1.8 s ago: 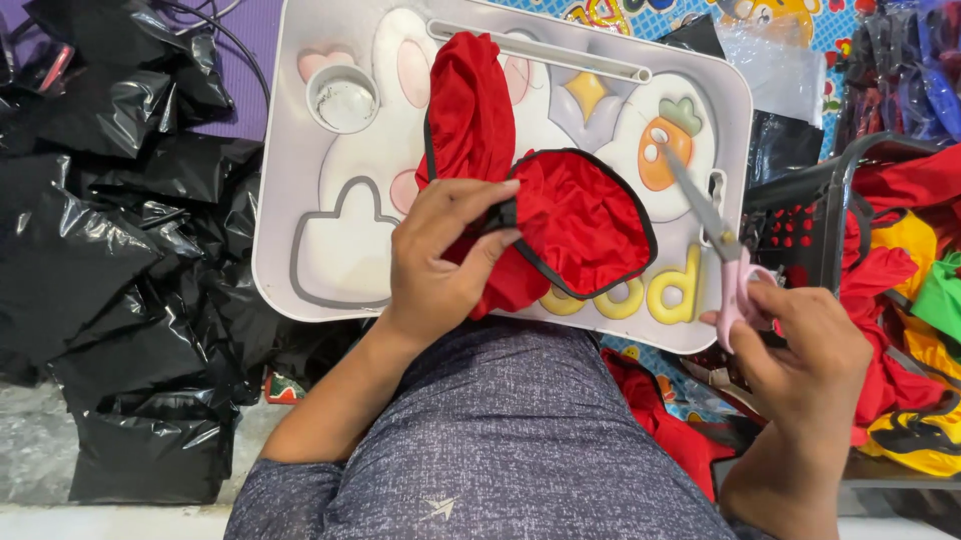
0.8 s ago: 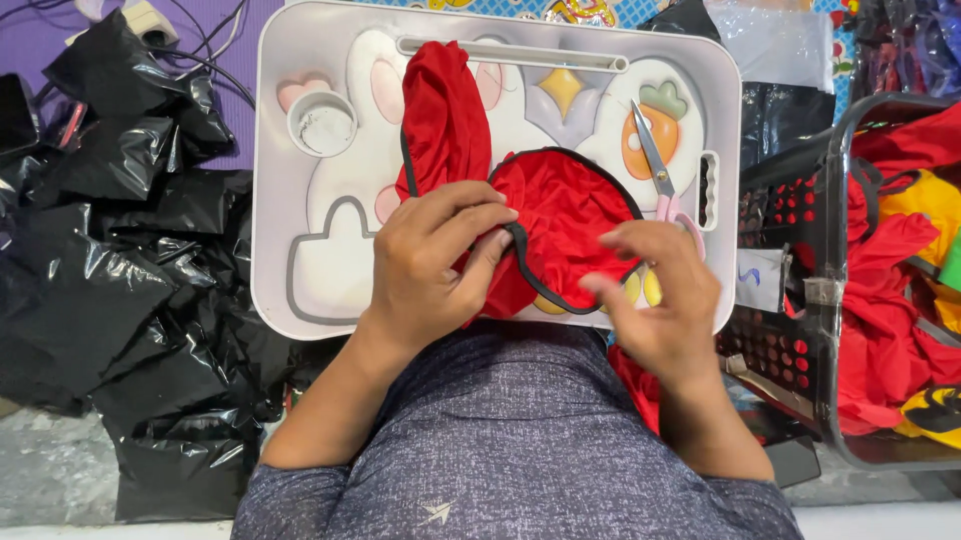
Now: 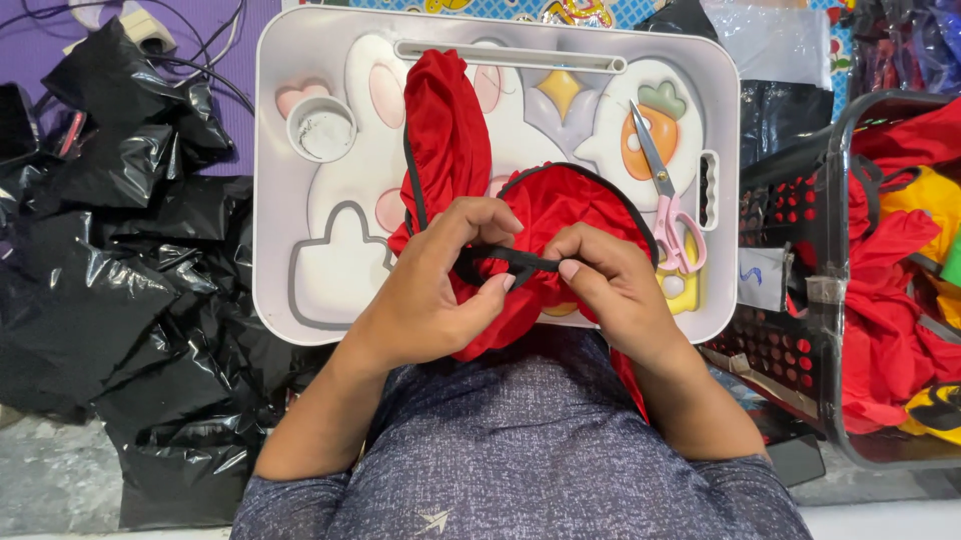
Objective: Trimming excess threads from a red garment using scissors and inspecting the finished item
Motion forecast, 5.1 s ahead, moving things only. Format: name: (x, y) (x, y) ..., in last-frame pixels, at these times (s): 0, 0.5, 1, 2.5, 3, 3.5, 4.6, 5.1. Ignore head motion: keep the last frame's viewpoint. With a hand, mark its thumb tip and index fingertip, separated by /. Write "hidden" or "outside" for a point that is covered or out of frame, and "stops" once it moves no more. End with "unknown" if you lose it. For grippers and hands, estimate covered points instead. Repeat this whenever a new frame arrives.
red garment with black trim: (508, 218) (508, 222) (505, 216) (489, 211) (500, 217) (500, 221) (490, 207) (516, 198)
left hand: (506, 278)/(517, 225) (515, 274)/(529, 229) (515, 260)/(526, 255) (517, 220)/(518, 218) (514, 222)/(519, 228) (507, 237)/(508, 238) (234, 138)/(237, 131) (276, 180)/(240, 147)
right hand: (560, 263)/(540, 263) (550, 264)/(536, 267) (537, 258)/(533, 266) (539, 232)/(551, 219) (559, 212)/(581, 210) (564, 212)/(595, 181) (702, 152)/(697, 161) (842, 178)/(895, 144)

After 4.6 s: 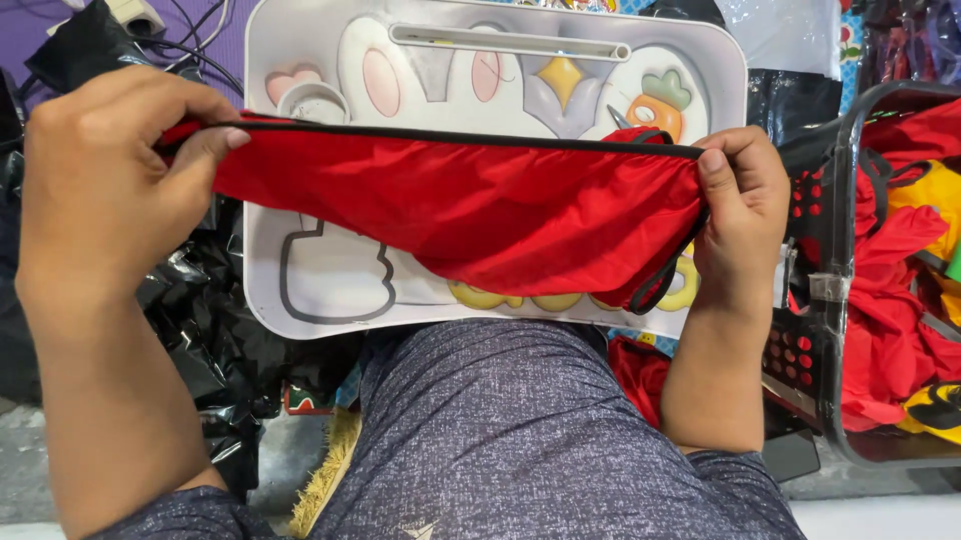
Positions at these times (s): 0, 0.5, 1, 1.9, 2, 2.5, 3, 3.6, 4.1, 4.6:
red garment with black trim: (488, 202) (515, 195) (437, 214) (434, 204) (447, 204) (437, 182) (439, 183) (441, 182) (443, 175) (441, 174)
left hand: (222, 129)/(225, 121) (265, 174)/(228, 139) (139, 108)/(93, 131) (160, 88)/(157, 65) (229, 99)/(228, 50) (553, 240)/(554, 233) (536, 241)/(560, 240) (552, 228)/(559, 234) (549, 214)/(554, 217) (541, 213)/(544, 220)
right hand: (708, 147)/(703, 156) (854, 177)/(912, 142) (630, 235)/(623, 233) (605, 229)/(593, 225) (601, 226)/(588, 225) (582, 233)/(581, 216) (577, 228)/(579, 215) (585, 221)/(586, 223) (573, 222)/(576, 219) (560, 217)/(561, 208)

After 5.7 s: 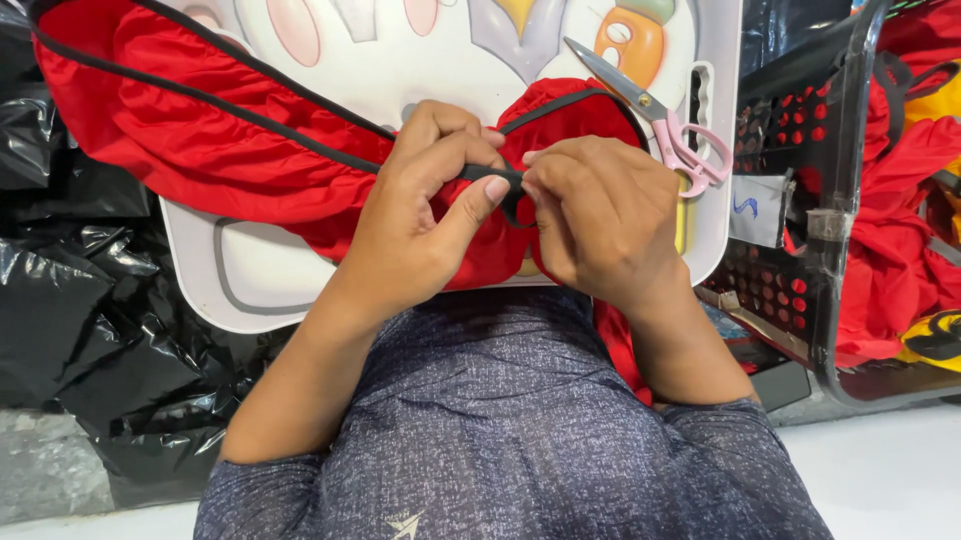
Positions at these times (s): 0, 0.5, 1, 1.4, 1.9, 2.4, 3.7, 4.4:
pink-handled scissors: (644, 100) (644, 100) (647, 105) (670, 117) (643, 201) (621, 210) (615, 215) (611, 219)
red garment with black trim: (368, 158) (383, 168) (380, 163) (364, 172) (342, 173) (330, 161) (325, 165) (323, 166)
left hand: (501, 177)/(503, 174) (507, 143)/(514, 163) (497, 102)/(524, 123) (500, 118)/(525, 117) (497, 119)/(512, 93) (489, 127)/(503, 98) (484, 132)/(484, 120) (478, 129)/(488, 126)
right hand: (533, 177)/(537, 177) (696, 137)/(693, 128) (679, 188)/(686, 158) (695, 200)/(709, 179) (622, 289)/(660, 262) (621, 284)/(651, 266) (629, 289)/(645, 277) (616, 293)/(635, 263)

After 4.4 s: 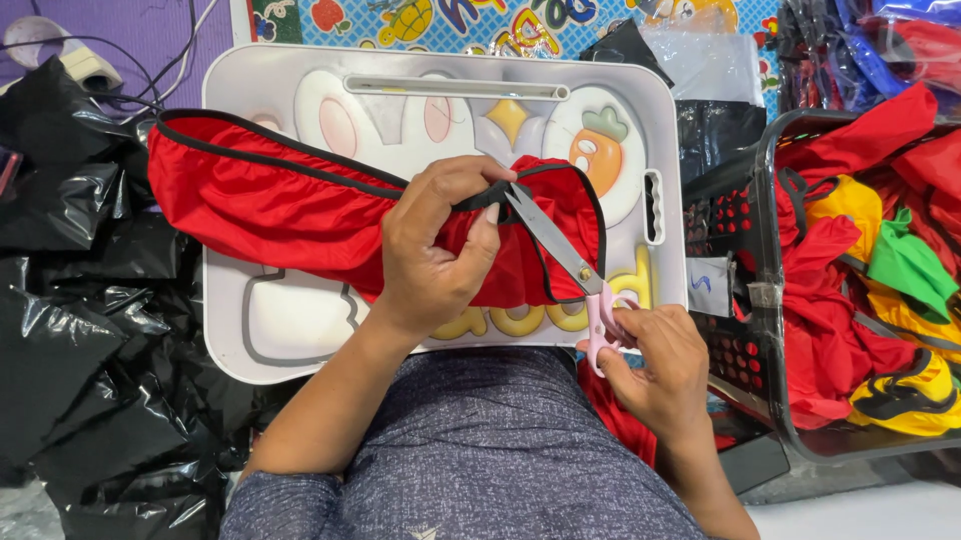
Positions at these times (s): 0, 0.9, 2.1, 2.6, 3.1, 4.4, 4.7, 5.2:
pink-handled scissors: (587, 276) (616, 266) (628, 276) (593, 277) (589, 289) (616, 288) (607, 288) (629, 281)
red garment with black trim: (383, 222) (386, 227) (390, 237) (388, 239) (388, 242) (383, 243) stops
left hand: (492, 202)/(500, 199) (489, 201)/(499, 199) (497, 216)/(517, 230) (499, 223)/(524, 230) (502, 225)/(524, 218) (500, 224)/(521, 218) (504, 227)/(526, 221) (488, 225)/(513, 226)
right hand: (595, 341)/(609, 316) (618, 333)/(634, 308) (613, 337)/(637, 315) (611, 334)/(619, 313) (593, 347)/(607, 325) (620, 345)/(635, 320) (620, 349)/(631, 318) (629, 337)/(645, 315)

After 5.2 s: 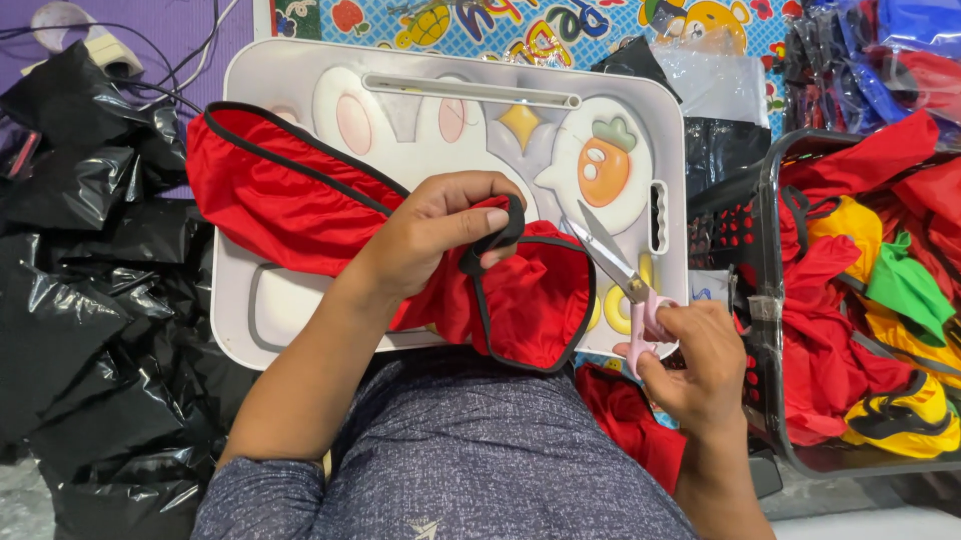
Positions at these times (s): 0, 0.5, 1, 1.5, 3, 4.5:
pink-handled scissors: (635, 285) (613, 292) (610, 291) (621, 287) (606, 282) (624, 279)
red garment with black trim: (396, 234) (386, 232) (384, 228) (385, 231) (392, 221) (407, 216)
left hand: (504, 220)/(528, 222) (502, 228)/(530, 236) (500, 224)/(528, 234) (497, 220)/(521, 234) (516, 216)/(526, 203) (521, 222)/(539, 212)
right hand: (633, 340)/(649, 320) (624, 339)/(637, 321) (627, 335)/(632, 316) (625, 336)/(638, 318) (611, 342)/(627, 315) (629, 329)/(635, 312)

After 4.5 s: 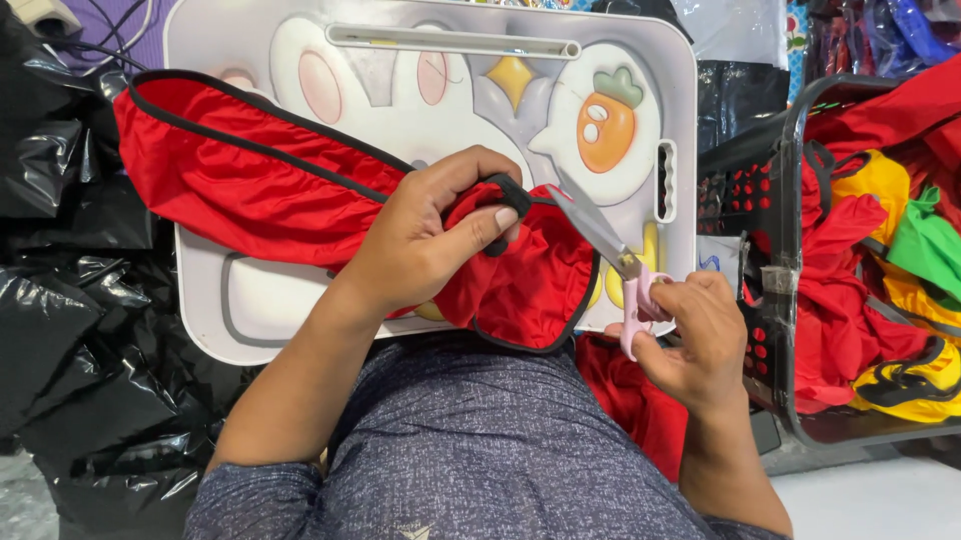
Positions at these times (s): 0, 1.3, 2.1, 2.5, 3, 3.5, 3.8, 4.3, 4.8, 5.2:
pink-handled scissors: (628, 261) (624, 268) (580, 273) (589, 266) (590, 265) (577, 274) (574, 276) (578, 270) (632, 224) (634, 186)
red garment with black trim: (375, 210) (378, 211) (376, 217) (369, 219) (373, 220) (374, 220) (375, 220) (375, 219) (371, 225) (352, 229)
left hand: (510, 212)/(531, 199) (518, 206)/(522, 192) (511, 202)/(506, 196) (503, 197)/(490, 198) (503, 205)/(493, 197) (504, 206)/(495, 194) (506, 208)/(494, 196) (500, 208)/(488, 196) (480, 187)/(478, 179) (461, 189)/(466, 190)
right hand: (632, 316)/(640, 297) (625, 328)/(642, 303) (590, 335)/(603, 313) (594, 331)/(608, 309) (604, 331)/(616, 306) (584, 352)/(602, 320) (587, 353)/(597, 325) (592, 351)/(598, 324) (634, 312)/(641, 285) (641, 255)/(655, 236)

